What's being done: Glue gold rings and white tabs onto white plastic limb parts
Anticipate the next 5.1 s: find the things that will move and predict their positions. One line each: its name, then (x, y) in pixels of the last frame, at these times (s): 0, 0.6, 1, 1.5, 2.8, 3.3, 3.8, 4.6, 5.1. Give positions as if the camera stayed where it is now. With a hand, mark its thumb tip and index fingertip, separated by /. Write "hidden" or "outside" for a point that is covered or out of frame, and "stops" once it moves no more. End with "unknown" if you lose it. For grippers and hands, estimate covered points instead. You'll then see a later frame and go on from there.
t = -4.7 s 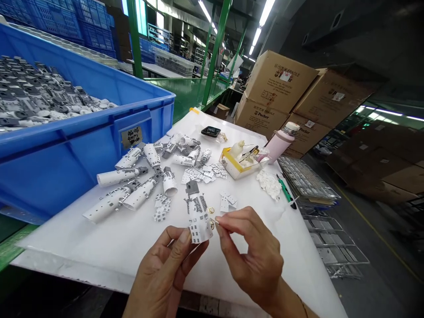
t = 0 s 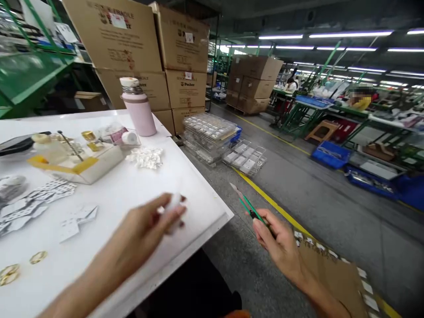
white squeeze glue bottle: hidden (229, 255) (229, 255) (228, 256) hidden hidden outside (103, 246) hidden
green craft knife: (252, 210) (258, 230) (259, 231) (255, 232) (216, 232) (184, 157) (151, 155) stops
right hand: (253, 221)/(250, 225) (259, 236)/(250, 231) (261, 238)/(250, 229) (260, 240)/(249, 228) (222, 244)/(213, 231) (188, 168)/(186, 159) (132, 160)/(136, 159) (42, 276)/(49, 307) unknown

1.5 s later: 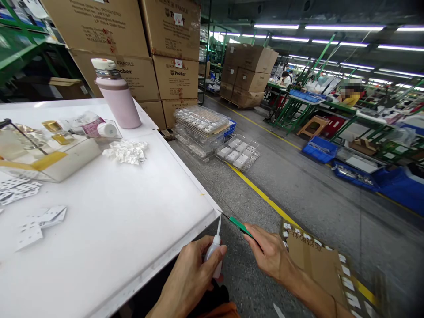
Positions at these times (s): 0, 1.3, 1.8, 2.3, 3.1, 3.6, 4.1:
white squeeze glue bottle: (214, 257) hidden hidden hidden (3, 284) hidden hidden
green craft knife: (244, 230) (199, 234) (166, 153) (134, 150) stops
right hand: (249, 237)/(238, 226) (207, 246)/(199, 232) (172, 164)/(170, 154) (105, 156)/(111, 155) outside unknown

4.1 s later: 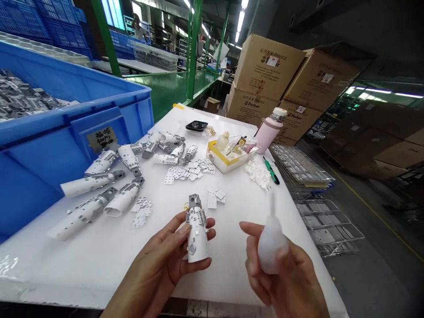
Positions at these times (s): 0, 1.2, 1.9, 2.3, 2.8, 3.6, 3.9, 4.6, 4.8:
white squeeze glue bottle: hidden (280, 246) (281, 249) (281, 248) (287, 256) (279, 247) (265, 210) (254, 206) (254, 206)
white and grey plastic limb part: (197, 230) (205, 238) (205, 239) (205, 238) (205, 239) (203, 238) (178, 231) (170, 233) (170, 235)
left hand: (192, 221)/(202, 213) (204, 229)/(195, 214) (203, 230)/(195, 216) (205, 230)/(195, 217) (206, 228)/(195, 213) (203, 229)/(193, 214) (177, 225)/(170, 211) (170, 227)/(162, 213) (163, 227)/(160, 215)

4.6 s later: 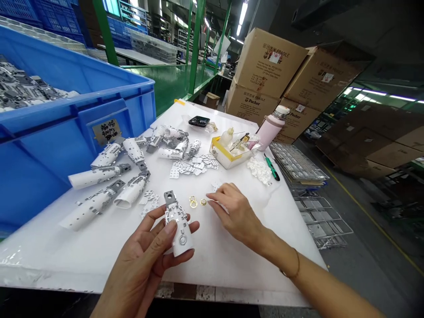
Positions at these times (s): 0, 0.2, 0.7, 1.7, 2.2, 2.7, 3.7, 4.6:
white and grey plastic limb part: (178, 224) (176, 227) (185, 226) (202, 219) (198, 218) (202, 221) (201, 220) (198, 217)
small gold ring: (203, 202) (203, 204) (221, 216) (230, 227) (229, 224) (223, 230) (216, 235) (210, 233)
left hand: (182, 218)/(171, 205) (176, 218)/(170, 207) (185, 217)/(178, 206) (203, 214)/(195, 199) (200, 214)/(192, 201) (205, 218)/(194, 204) (211, 227)/(190, 213) (202, 216)/(189, 200)
right hand: (213, 202)/(206, 203) (207, 201)/(201, 209) (220, 223)/(226, 215) (231, 232)/(229, 223) (234, 224)/(228, 224) (224, 237)/(220, 230) (220, 243)/(213, 234) (266, 217)/(262, 205)

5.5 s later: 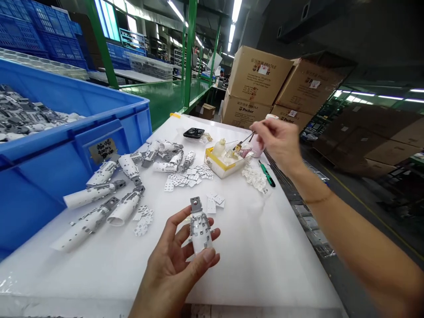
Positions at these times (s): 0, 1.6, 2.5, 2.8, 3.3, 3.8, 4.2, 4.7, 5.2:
white squeeze glue bottle: (257, 206) (257, 206) (284, 229) (286, 237) (284, 244) (285, 246) (295, 250) (290, 255) (291, 254)
white and grey plastic limb part: (201, 230) hidden (211, 240) stops
thin dark metal tool: (246, 140) (235, 147) hidden hidden hidden hidden hidden hidden hidden
right hand: (251, 128)/(249, 135) (283, 174)/(272, 172) (286, 221)/(274, 222) (287, 233)/(270, 230) (278, 238)/(267, 236) (277, 240)/(268, 236) (294, 242)/(275, 237) (284, 248)/(274, 243) unknown

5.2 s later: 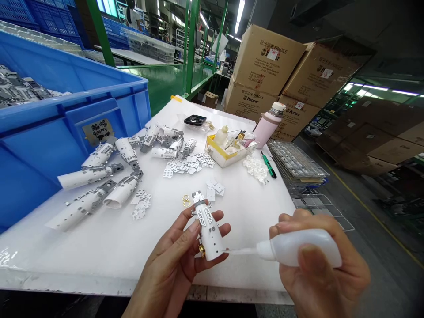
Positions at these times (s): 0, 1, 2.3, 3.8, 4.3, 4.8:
white squeeze glue bottle: (294, 242) (296, 239) (293, 246) (295, 188) (284, 188) (283, 191)
white and grey plastic limb part: (208, 227) (207, 231) (208, 232) (199, 226) (192, 220) (185, 220)
small gold ring: (202, 251) hidden hidden hidden hidden (181, 244)
left hand: (204, 218)/(205, 204) (204, 217)/(212, 204) (203, 219)/(212, 205) (201, 219)/(203, 202) (194, 215)/(195, 198) (187, 220)/(187, 202)

